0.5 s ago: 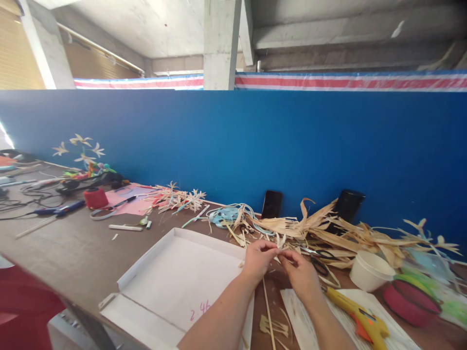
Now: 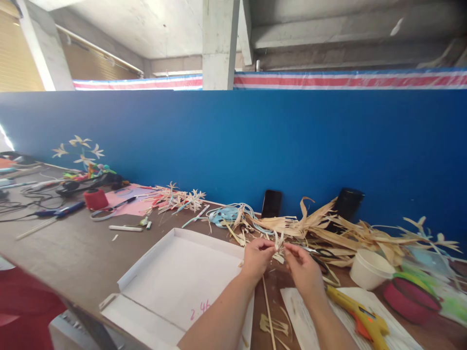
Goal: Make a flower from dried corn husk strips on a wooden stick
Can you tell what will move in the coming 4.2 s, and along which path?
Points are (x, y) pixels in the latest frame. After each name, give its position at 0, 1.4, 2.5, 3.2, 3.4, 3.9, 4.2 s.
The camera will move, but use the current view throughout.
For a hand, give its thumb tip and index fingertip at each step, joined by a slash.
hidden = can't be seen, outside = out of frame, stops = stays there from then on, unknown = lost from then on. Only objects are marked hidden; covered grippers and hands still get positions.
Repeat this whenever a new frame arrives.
small corn husk flower: (279, 248) (282, 249) (287, 260) stops
left hand: (277, 247)/(276, 246) (277, 252)/(280, 251) (284, 263)/(287, 264) (283, 262)/(286, 262) (284, 262)/(286, 262) (286, 266)/(286, 265) (285, 266)/(286, 266)
right hand: (286, 250)/(284, 245) (286, 248)/(283, 249) (288, 251)/(290, 257) (286, 252)/(283, 251) (287, 251)/(283, 246) (285, 251)/(282, 247) (289, 247)/(287, 236)

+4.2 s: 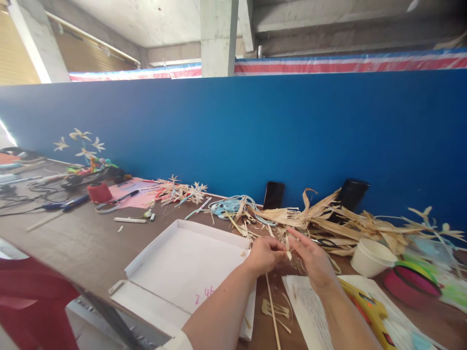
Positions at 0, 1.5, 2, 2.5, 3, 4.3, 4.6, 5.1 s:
small corn husk flower: (287, 250) (284, 241) stops
left hand: (286, 255)/(287, 255) (285, 244)/(284, 246) (287, 244)/(284, 243) (287, 243)/(287, 237) (289, 244)/(288, 236) (288, 244)/(286, 239) stops
right hand: (291, 237)/(289, 226) (291, 239)/(288, 237) stops

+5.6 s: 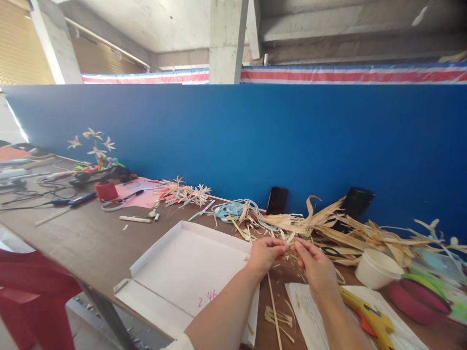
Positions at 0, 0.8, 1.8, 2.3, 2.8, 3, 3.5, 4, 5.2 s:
corn husk petal strip: hidden (322, 265) (312, 265) (307, 266) (296, 245) (294, 250) hidden hidden hidden
right hand: (296, 243)/(294, 237) (325, 263)/(324, 268) (315, 302)/(311, 305) (308, 271)/(305, 269) (296, 245)/(298, 244) (297, 245)/(298, 246) (297, 247)/(295, 245) (292, 250)/(290, 246) (304, 250)/(303, 249)

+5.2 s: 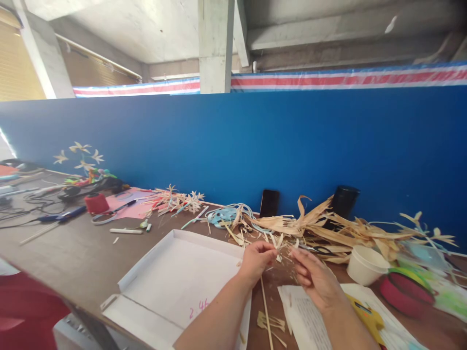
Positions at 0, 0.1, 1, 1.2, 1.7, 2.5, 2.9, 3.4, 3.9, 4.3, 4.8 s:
left hand: (280, 251)/(276, 251) (281, 252)/(277, 252) (283, 253)/(282, 254) (282, 253)/(282, 253) (284, 253)/(284, 253) (282, 255)/(284, 255) (283, 256)/(283, 253) (282, 256)/(282, 255) (283, 256)/(282, 255) (287, 257)/(285, 255) (288, 257)/(288, 259)

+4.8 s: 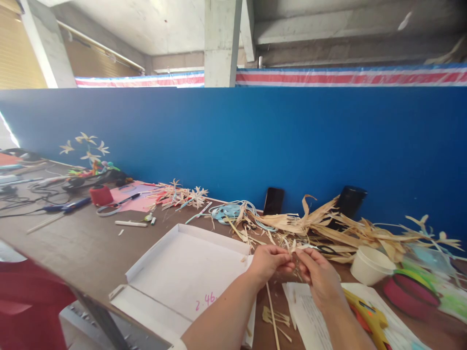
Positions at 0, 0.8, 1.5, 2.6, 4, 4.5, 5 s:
yellow hot glue gun: (368, 314) (368, 314) (368, 314) (363, 313) (333, 280) (326, 279) (325, 278)
right hand: (297, 249)/(299, 256) (295, 250)/(295, 253) (293, 251)/(294, 255) (363, 325)/outside (324, 297)/(323, 289) (318, 295)/(317, 285) (317, 293)/(317, 285)

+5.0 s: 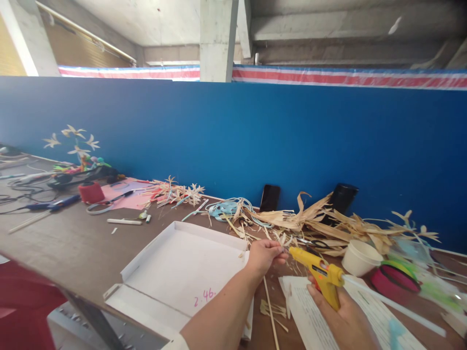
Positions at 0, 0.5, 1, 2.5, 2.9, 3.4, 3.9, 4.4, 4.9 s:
yellow hot glue gun: (320, 270) (321, 270) (320, 270) (320, 269) (328, 271) (356, 293) (360, 311) stops
right hand: (312, 285)/(312, 278) (312, 285)/(313, 278) (313, 286)/(312, 278) (312, 284)/(312, 277) (318, 287)/(317, 278) (346, 299)/(337, 299) unknown

